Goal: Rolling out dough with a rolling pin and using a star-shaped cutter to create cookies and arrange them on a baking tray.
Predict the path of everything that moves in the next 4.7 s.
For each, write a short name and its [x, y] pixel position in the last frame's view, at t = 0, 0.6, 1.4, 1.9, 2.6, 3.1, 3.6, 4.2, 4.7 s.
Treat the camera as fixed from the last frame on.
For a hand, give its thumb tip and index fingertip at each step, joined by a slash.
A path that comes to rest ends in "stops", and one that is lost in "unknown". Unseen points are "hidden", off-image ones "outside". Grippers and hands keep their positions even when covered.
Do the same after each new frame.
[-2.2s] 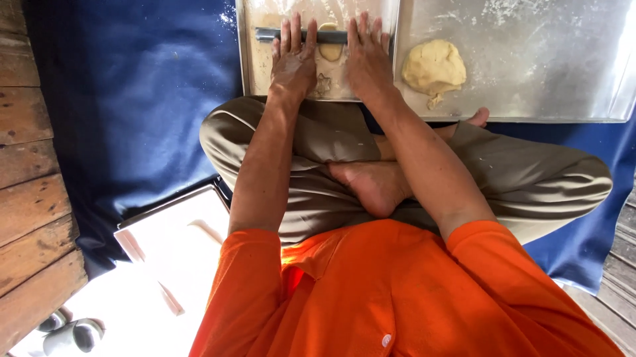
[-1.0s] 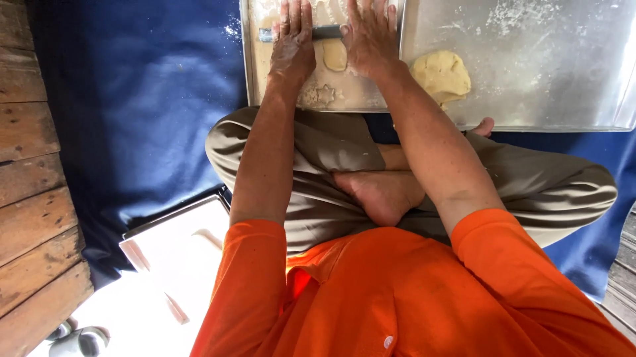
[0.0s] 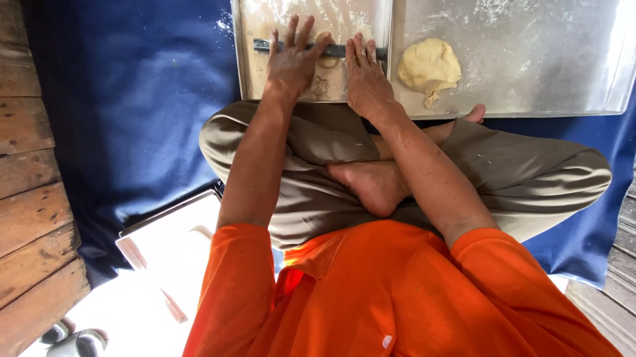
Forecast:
dark gray rolling pin: [321, 50] [317, 41] [321, 70] [316, 50] [312, 10] [389, 1] [414, 15] [313, 16] [318, 28]
left hand: [295, 64]/[327, 36] [326, 55]/[315, 13] [300, 64]/[310, 65] [292, 42]/[299, 34] [314, 56]/[323, 49] [325, 56]/[327, 47] [321, 52]/[326, 48] [262, 10]/outside [291, 34]/[291, 17]
right hand: [357, 88]/[352, 45] [337, 32]/[342, 14] [354, 72]/[347, 67] [351, 47]/[342, 29] [339, 9]/outside [385, 18]/outside [408, 47]/[409, 30] [354, 39]/[350, 22] [339, 29]/[335, 16]

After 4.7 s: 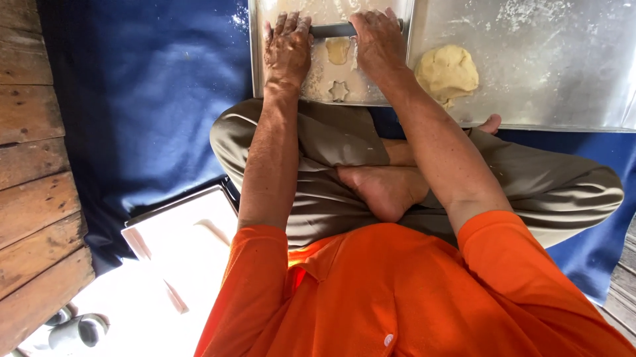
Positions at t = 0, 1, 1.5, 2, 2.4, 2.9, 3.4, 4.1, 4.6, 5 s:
dark gray rolling pin: [335, 31] [335, 30] [336, 35] [337, 50] [334, 46] [339, 12] [336, 30] [337, 44] [337, 16] [336, 36]
left hand: [307, 35]/[307, 18] [297, 53]/[304, 13] [300, 64]/[310, 25] [305, 82]/[308, 52] [304, 82]/[306, 50] [319, 2]/outside [313, 43]/[304, 7] [304, 72]/[304, 37] [313, 20]/outside [303, 63]/[303, 26]
right hand: [357, 34]/[353, 20] [365, 53]/[361, 5] [370, 58]/[363, 15] [363, 75]/[363, 37] [352, 70]/[364, 40] outside [351, 30]/outside [353, 59]/[367, 28] outside [351, 57]/[366, 25]

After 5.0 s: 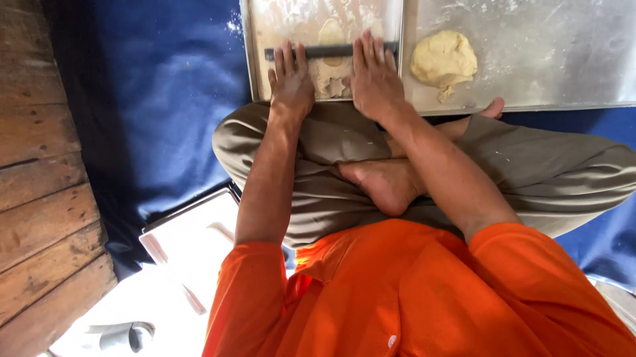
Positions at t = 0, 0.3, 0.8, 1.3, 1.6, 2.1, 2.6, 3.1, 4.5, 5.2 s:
dark gray rolling pin: [331, 51] [331, 31] [334, 53] [327, 25] [330, 44] [334, 68] [335, 72] [362, 21] [327, 41] [327, 40]
left hand: [300, 79]/[297, 42] [300, 47]/[296, 8] [323, 82]/[304, 48] [308, 21]/[296, 0] [302, 67]/[301, 29] [313, 98]/[311, 74] [309, 93]/[314, 81] [312, 71]/[314, 52] [301, 53]/[306, 48] [301, 46]/[304, 41]
right hand: [348, 71]/[361, 36] [347, 28]/[358, 1] [351, 63]/[363, 29] [339, 6]/[349, 3] [354, 55]/[357, 13] [368, 81]/[364, 47] [366, 69]/[360, 53] [367, 50]/[376, 42] [366, 36]/[358, 34] [360, 29]/[356, 27]

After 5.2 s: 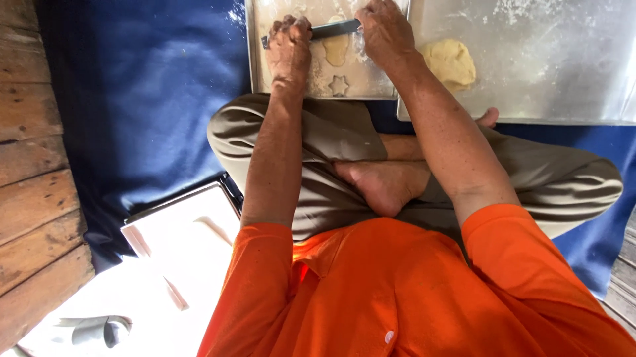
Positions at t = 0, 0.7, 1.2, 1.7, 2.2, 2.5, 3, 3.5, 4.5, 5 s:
dark gray rolling pin: [330, 31] [333, 50] [328, 26] [334, 54] [363, 34] [378, 31] [376, 26] stops
star-shaped metal cookie cutter: [338, 85] [338, 85] [338, 85] [338, 85] [338, 85] [341, 82] [350, 69] [344, 46] [330, 31] [329, 32]
left hand: [303, 35]/[306, 30] [299, 52]/[306, 43] [303, 30]/[307, 28] [299, 49]/[305, 45] [311, 54]/[313, 55] [332, 78]/[332, 70] [338, 57]/[339, 56] [332, 42]/[333, 41] [321, 37]/[322, 33] [318, 37]/[323, 32]
right hand: [364, 23]/[360, 20] [369, 44]/[365, 43] [377, 16]/[356, 9] [367, 45]/[361, 42] [379, 45]/[379, 20] [373, 50]/[379, 29] [356, 75]/[353, 69] [353, 56]/[356, 43] [347, 31]/[344, 31] [343, 32]/[343, 31]

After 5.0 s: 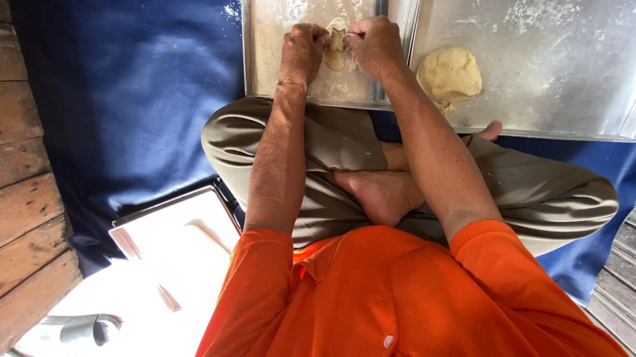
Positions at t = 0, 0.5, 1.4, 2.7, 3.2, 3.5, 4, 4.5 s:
left hand: [323, 40]/[327, 36] [325, 34]/[320, 41] [325, 39]/[319, 42] [334, 51]/[337, 34] [334, 49]/[338, 32] [335, 51]/[338, 29] [338, 51]/[338, 45] [340, 40]/[339, 43]
right hand: [349, 37]/[348, 36] [352, 36]/[358, 36] [350, 39]/[359, 37] [353, 64]/[359, 55] [357, 49]/[356, 48] [356, 46]/[357, 41] [362, 48]/[365, 38] [354, 43]/[352, 46]

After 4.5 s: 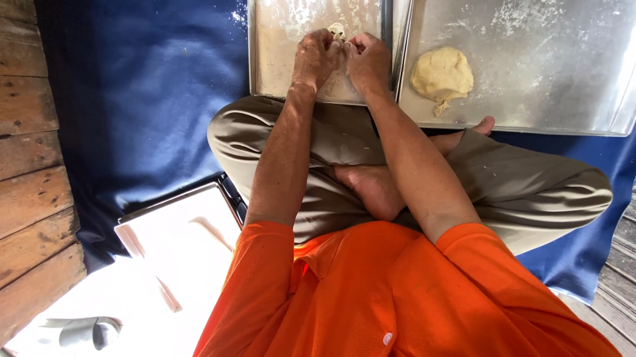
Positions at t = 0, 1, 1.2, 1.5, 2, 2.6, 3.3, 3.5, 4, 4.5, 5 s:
star-shaped metal cookie cutter: [337, 43] [332, 42] [332, 42] [333, 44] [333, 42] [335, 45] [333, 42] [335, 39] [355, 11] [338, 44] [335, 44]
dough trimming scrap: hidden [325, 36] [325, 43] [325, 54] [328, 61] [334, 81] stops
left hand: [336, 44]/[334, 47] [306, 32]/[317, 20] [324, 32]/[339, 20] [319, 25]/[321, 26] [316, 56]/[318, 39] [318, 80]/[321, 74] [315, 68]/[316, 48] [313, 67]/[316, 48] [314, 62]/[316, 46] [314, 60]/[316, 41] [316, 57]/[318, 42]
right hand: [349, 46]/[347, 49] [346, 46]/[345, 50] [345, 48]/[344, 50] [345, 48]/[344, 51] [345, 46]/[345, 51] [346, 49]/[344, 51] [336, 54]/[343, 41] [336, 49]/[343, 37] [354, 16]/[360, 4] [342, 53]/[343, 35] [340, 54]/[341, 36]

